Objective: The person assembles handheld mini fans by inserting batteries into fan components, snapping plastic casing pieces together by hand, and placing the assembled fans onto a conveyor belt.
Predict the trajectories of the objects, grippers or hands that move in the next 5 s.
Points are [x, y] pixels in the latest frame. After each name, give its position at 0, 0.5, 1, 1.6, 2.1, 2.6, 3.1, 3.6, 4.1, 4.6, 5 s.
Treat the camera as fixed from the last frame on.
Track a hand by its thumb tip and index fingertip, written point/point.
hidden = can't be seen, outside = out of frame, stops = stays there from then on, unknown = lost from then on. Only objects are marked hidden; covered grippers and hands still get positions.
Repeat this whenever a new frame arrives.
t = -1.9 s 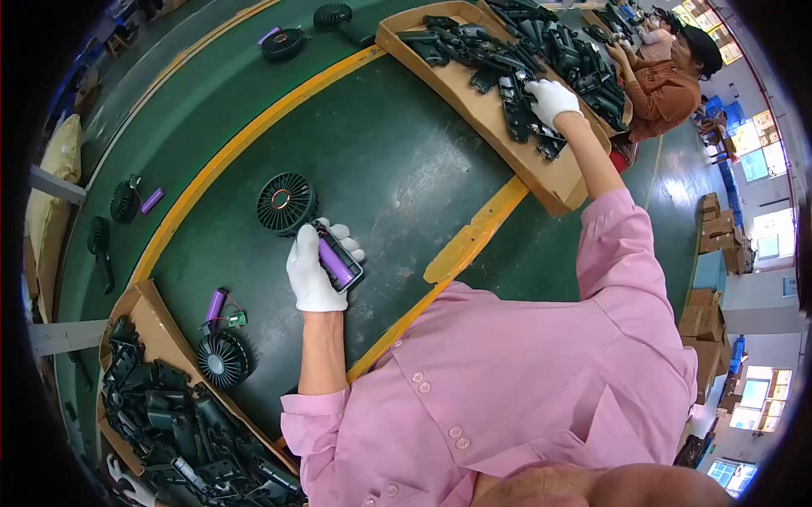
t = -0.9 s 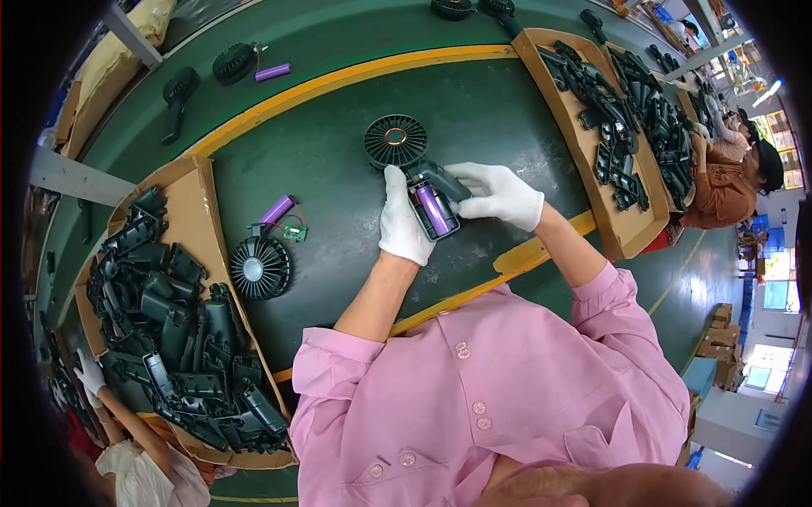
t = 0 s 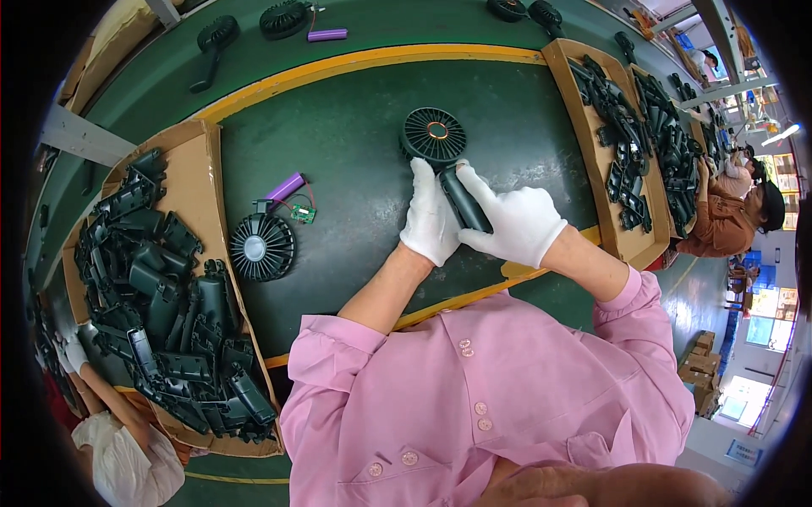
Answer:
dark green mini fan with handle: [444, 162] [457, 164] [449, 168] [442, 163] [451, 144] [443, 135] [492, 11] [515, 5] stops
dark green handle front cover: [464, 200] [471, 215] [487, 203] [477, 195] [479, 182] [475, 171] [500, 24] [518, 22] stops
round fan head with copper ring: [283, 19] [283, 19] [283, 19] [283, 19] [283, 19] [283, 19] [283, 19] [283, 19] outside [416, 151] [572, 246]
purple wired battery: [327, 34] [327, 34] [327, 34] [327, 34] [327, 34] [327, 34] [327, 34] [327, 34] [426, 50] [466, 246] [458, 238]
left hand: [408, 157]/[469, 166] [476, 185]/[473, 177] [463, 193]/[461, 169] [454, 188]/[447, 168] [450, 180]/[445, 150] [450, 172]/[446, 155] [469, 187]/[463, 165] [468, 182]/[461, 159] [452, 164]/[445, 145] [371, 130]/[410, 130] [456, 193]/[441, 138]
right hand: [471, 232]/[465, 165] [469, 256]/[478, 193] [452, 230]/[453, 174] [437, 218]/[442, 183] [447, 213]/[444, 202] [456, 199]/[449, 197] [492, 40]/[501, 18] [433, 26]/[423, 26] [398, 62]/[405, 55] [464, 248]/[443, 228] [470, 136]/[458, 107]

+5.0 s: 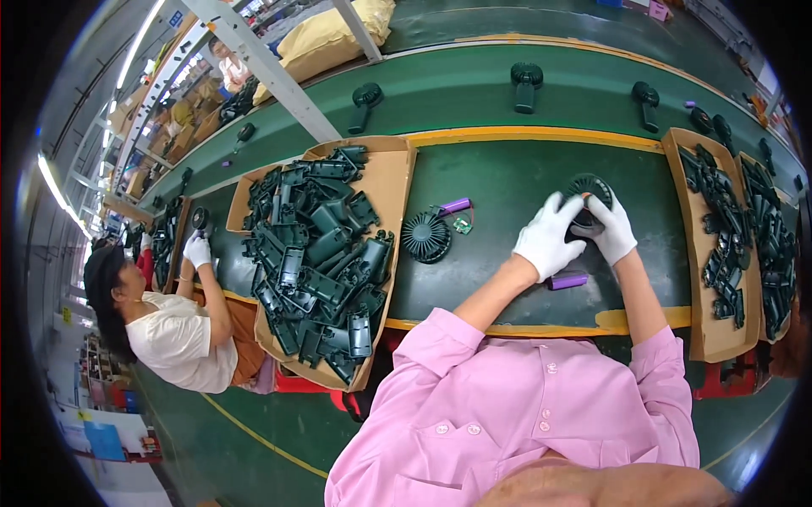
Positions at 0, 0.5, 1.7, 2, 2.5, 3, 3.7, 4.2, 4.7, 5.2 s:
round fan head with copper ring: [587, 203] [586, 211] [625, 194] [627, 193] [652, 194] [641, 187] [593, 173] [557, 165] [552, 160] [563, 161]
purple wired battery: [568, 281] [568, 281] [568, 281] [568, 281] [599, 295] [612, 283] [593, 275] [596, 281] [599, 287] [601, 293]
dark green handle back shell: hidden hidden [543, 189] [513, 190] [587, 248] [578, 255] [561, 259] [566, 253] [570, 248] [562, 256]
dark green handle back shell: hidden hidden [534, 231] [507, 234] stops
dark green handle back shell: hidden hidden [542, 192] [517, 196] [523, 190] stops
dark green handle back shell: hidden hidden [532, 193] [498, 209] [485, 203] stops
left hand: [574, 244]/[570, 200] [358, 235]/[310, 213] [530, 182]/[530, 174] [503, 172]/[495, 160] [597, 255]/[605, 243] [591, 251]/[595, 241] [573, 226]/[579, 240] [570, 217]/[578, 222] [574, 218]/[583, 219] [570, 215]/[578, 230]
right hand: [592, 203]/[588, 182] [589, 213]/[574, 200] [610, 198]/[597, 191] [610, 196]/[596, 189] [632, 197]/[619, 184] [620, 195]/[613, 181] [587, 236]/[579, 249] [586, 246]/[586, 243] [584, 265]/[575, 253] [586, 287]/[573, 283]

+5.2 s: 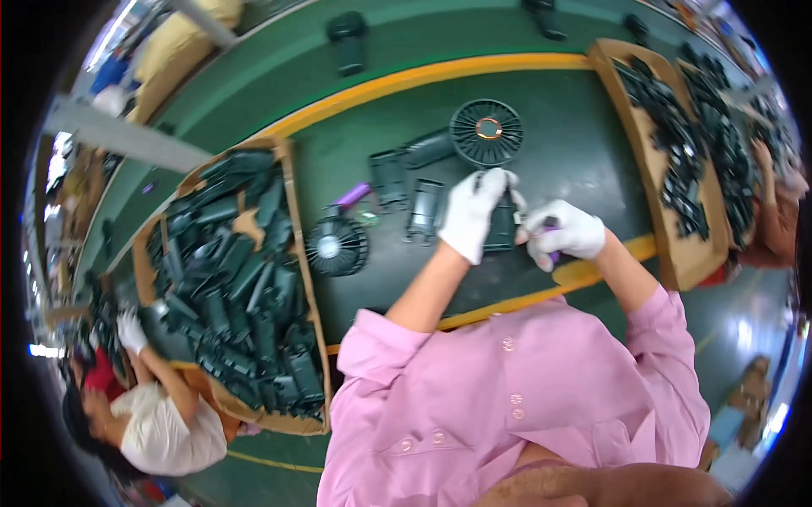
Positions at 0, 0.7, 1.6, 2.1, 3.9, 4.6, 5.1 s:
round fan head with copper ring: [486, 132] [506, 153] [512, 156] [517, 157] [493, 152] stops
purple wired battery: [553, 243] hidden [542, 218] hidden [520, 226] [517, 238] [517, 239]
dark green handle back shell: [500, 219] [503, 229] [513, 230] stops
left hand: [499, 170]/[512, 182] [513, 187]/[521, 200] [501, 175]/[528, 206] [538, 224]/[535, 213] [512, 190]/[518, 191] stops
right hand: [537, 250]/[520, 245] [544, 224]/[524, 216] [537, 206]/[527, 189] [539, 215]/[523, 193] [530, 246]/[536, 238] [521, 257]/[527, 226] [526, 261]/[545, 238]

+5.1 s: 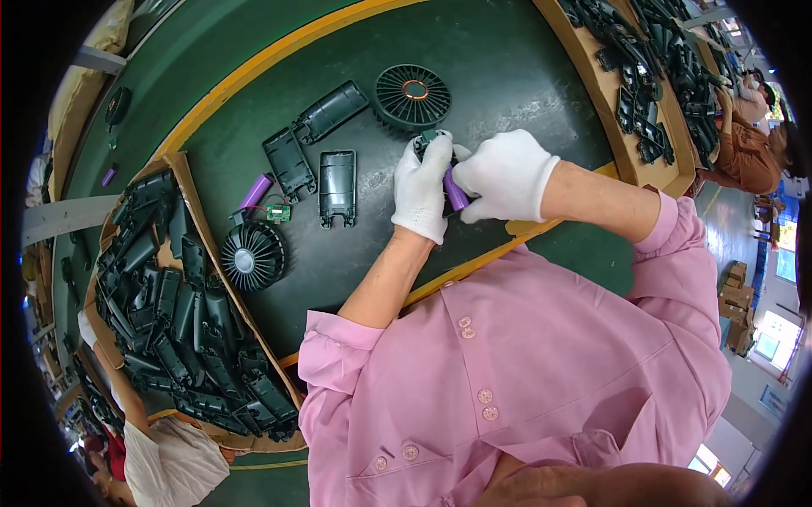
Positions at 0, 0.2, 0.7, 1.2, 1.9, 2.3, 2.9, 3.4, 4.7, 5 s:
round fan head with copper ring: [411, 96] [407, 99] [415, 94] [400, 101] [400, 98] [401, 99] [412, 96] [413, 95] [394, 129] [387, 119]
purple wired battery: [454, 189] [453, 196] [449, 202] [429, 188] [450, 178] [450, 173] hidden hidden hidden hidden
dark green handle back shell: [443, 180] [441, 180] [441, 182] [433, 186] [449, 176] [448, 172] [452, 171] [464, 180] hidden hidden
dark green handle front cover: hidden hidden hidden [642, 118] [480, 127] [469, 139] [460, 164] [469, 179] [466, 170] [454, 169]
left hand: [443, 136]/[449, 139] [441, 138]/[449, 142] [443, 131]/[444, 132] [418, 139]/[431, 139] [388, 130]/[447, 131] [386, 127]/[447, 118] [388, 131]/[458, 124] [465, 143]/[459, 134] [451, 171]/[449, 126] [445, 152]/[435, 127]
right hand: [468, 217]/[486, 186] [460, 222]/[478, 187] [464, 225]/[472, 202] [642, 131]/[645, 114] [484, 148]/[483, 130] [478, 181]/[478, 121] [473, 199]/[453, 120] [473, 220]/[464, 134] [445, 198]/[437, 134] [426, 185]/[431, 131]

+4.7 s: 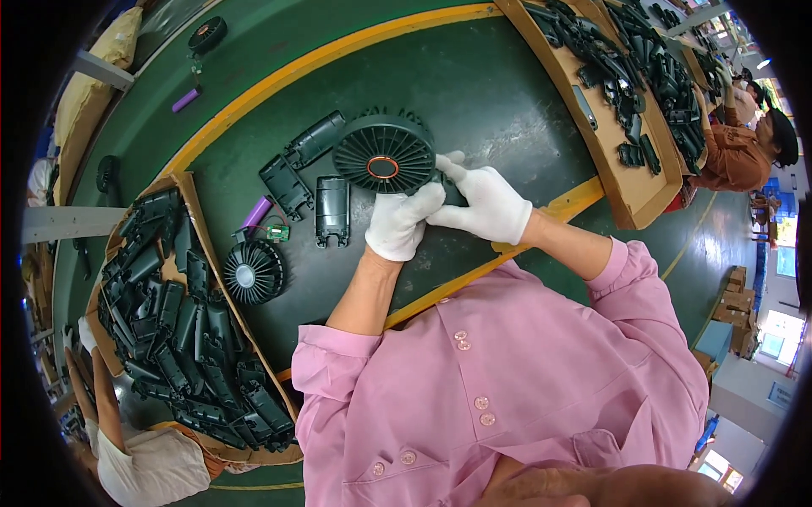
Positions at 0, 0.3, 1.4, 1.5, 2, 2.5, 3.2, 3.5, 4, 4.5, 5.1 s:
round fan head with copper ring: [384, 153] [378, 145] [358, 118] [361, 115] [361, 127] [428, 176] [432, 185] [439, 213] [430, 352] [410, 122] [343, 112]
dark green handle front cover: [452, 190] [441, 190] [436, 175] [434, 172] hidden hidden hidden hidden hidden hidden [413, 166]
left hand: [436, 191]/[436, 149] [432, 174]/[423, 150] [389, 172]/[410, 145] [400, 165]/[402, 141] [381, 164]/[421, 143] [475, 200]/[434, 136] [466, 200]/[431, 155] [415, 192]/[410, 145] [417, 243]/[413, 216] [429, 169]/[406, 142] [368, 157]/[392, 137]
right hand: [433, 217]/[425, 157] [416, 205]/[420, 155] [452, 156]/[417, 195] [453, 156]/[419, 185] [437, 163]/[416, 187] [455, 132]/[434, 139] [413, 137]/[408, 158] [416, 176]/[409, 184] [386, 248]/[387, 270] [446, 100]/[421, 109] [413, 197]/[408, 190]

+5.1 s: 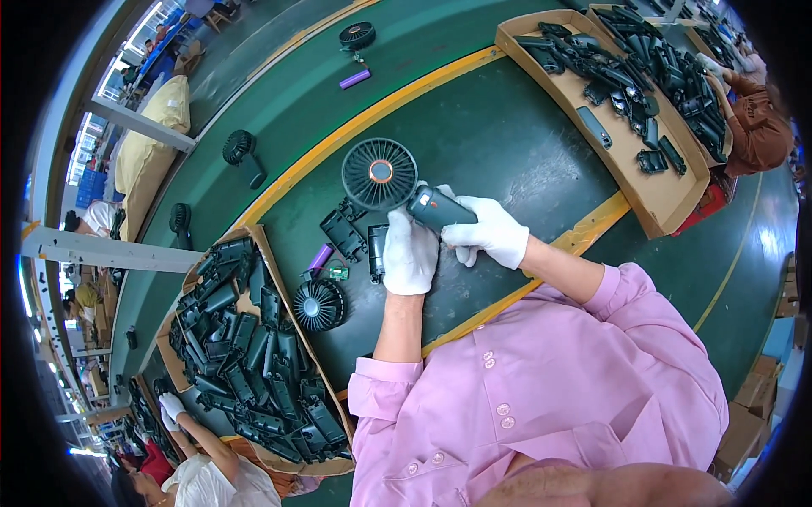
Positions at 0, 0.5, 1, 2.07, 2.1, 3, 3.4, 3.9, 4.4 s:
round fan head with copper ring: [379, 174] [375, 188] [371, 182] [390, 180] [393, 180] [390, 172] [402, 170] [398, 171] [393, 193]
dark green handle front cover: [443, 212] [431, 223] [426, 216] [434, 223] [434, 223] [433, 222] [435, 223] [432, 221] [433, 242]
left hand: [403, 208]/[423, 189] [425, 220]/[415, 198] [427, 217]/[423, 196] [430, 222]/[433, 202] [430, 223]/[434, 203] [430, 219]/[422, 194] [435, 219]/[430, 202] [437, 221]/[427, 196] [402, 207]/[412, 192]
right hand: [445, 237]/[443, 232] [431, 249]/[435, 239] [426, 238]/[431, 236] [438, 247]/[434, 238] [437, 248]/[434, 239] [437, 250]/[434, 238] [435, 250]/[437, 232] [435, 251]/[433, 234] [424, 250]/[436, 213]

